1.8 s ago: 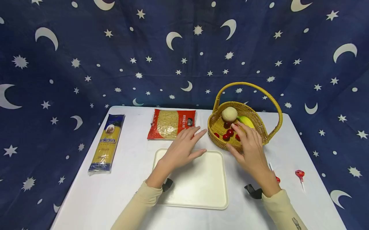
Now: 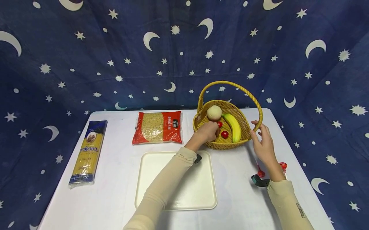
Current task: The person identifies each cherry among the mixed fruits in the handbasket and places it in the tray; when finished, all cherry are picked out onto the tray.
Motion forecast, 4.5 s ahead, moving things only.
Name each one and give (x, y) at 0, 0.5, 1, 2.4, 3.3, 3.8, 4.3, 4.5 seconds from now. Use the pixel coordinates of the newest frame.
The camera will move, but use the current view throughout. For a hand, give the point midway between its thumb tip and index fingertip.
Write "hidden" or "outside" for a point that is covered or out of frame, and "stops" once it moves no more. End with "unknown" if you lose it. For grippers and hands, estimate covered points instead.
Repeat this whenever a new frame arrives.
dark red cherry: hidden hidden (213, 126) (155, 144) (155, 164) stops
left hand: (218, 137) (219, 134) (218, 128) (159, 144) (159, 165) (162, 158) (178, 146) (187, 140)

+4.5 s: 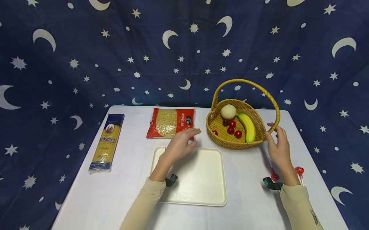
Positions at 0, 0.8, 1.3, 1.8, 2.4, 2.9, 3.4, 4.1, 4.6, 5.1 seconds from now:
red cherry: (238, 134) (238, 134) (240, 135) (242, 135) (240, 132) (233, 125) (217, 126) (186, 141) (185, 155) (183, 154)
left hand: (200, 137) (239, 129) (245, 134) (243, 137) (243, 132) (235, 125) (219, 126) (189, 141) (187, 155) (186, 154)

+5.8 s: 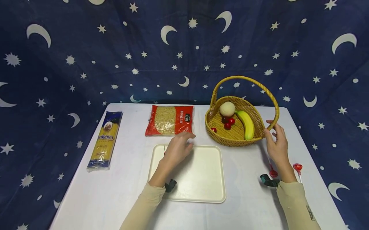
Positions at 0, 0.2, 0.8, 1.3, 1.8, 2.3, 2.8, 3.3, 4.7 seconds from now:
red cherry: (227, 126) (227, 126) (227, 126) hidden hidden hidden (232, 126) (231, 121) (197, 126)
left hand: (194, 140) (204, 136) (225, 123) (236, 121) (235, 125) (234, 130) (235, 128) (237, 122) (201, 126)

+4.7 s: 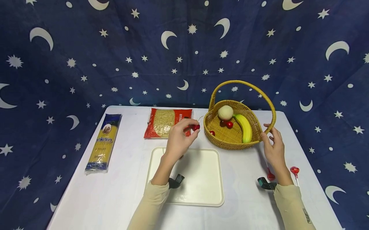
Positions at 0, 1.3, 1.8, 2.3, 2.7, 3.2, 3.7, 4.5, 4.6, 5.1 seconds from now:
red cherry: (196, 128) (195, 159) stops
red cherry: (212, 133) (212, 133) (212, 133) (212, 133) (212, 133) hidden hidden hidden hidden (227, 125)
left hand: (200, 128) (200, 160) (201, 157) (207, 145) (219, 132) (223, 130) (222, 131) (225, 131) (227, 131) (233, 126)

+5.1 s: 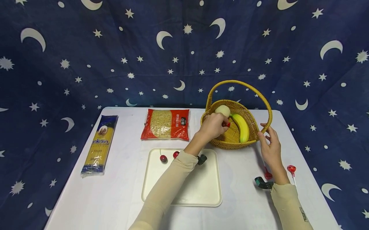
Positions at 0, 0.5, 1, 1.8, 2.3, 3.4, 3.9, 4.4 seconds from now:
red cherry: (224, 125) (219, 126) (205, 133) (172, 152) (163, 169) (164, 176) hidden hidden
left hand: (230, 126) (226, 127) (212, 134) (178, 151) (168, 170) (170, 175) (178, 163) (193, 145)

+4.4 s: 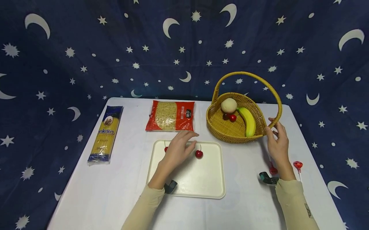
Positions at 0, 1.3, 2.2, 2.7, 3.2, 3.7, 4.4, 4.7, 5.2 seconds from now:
dark red cherry: (225, 116) hidden hidden hidden (227, 116) (221, 115) (195, 118) (184, 123) (174, 145)
left hand: (199, 139) (233, 112) (228, 123) (227, 124) (230, 117) (226, 115) (199, 118) (187, 123) (178, 145)

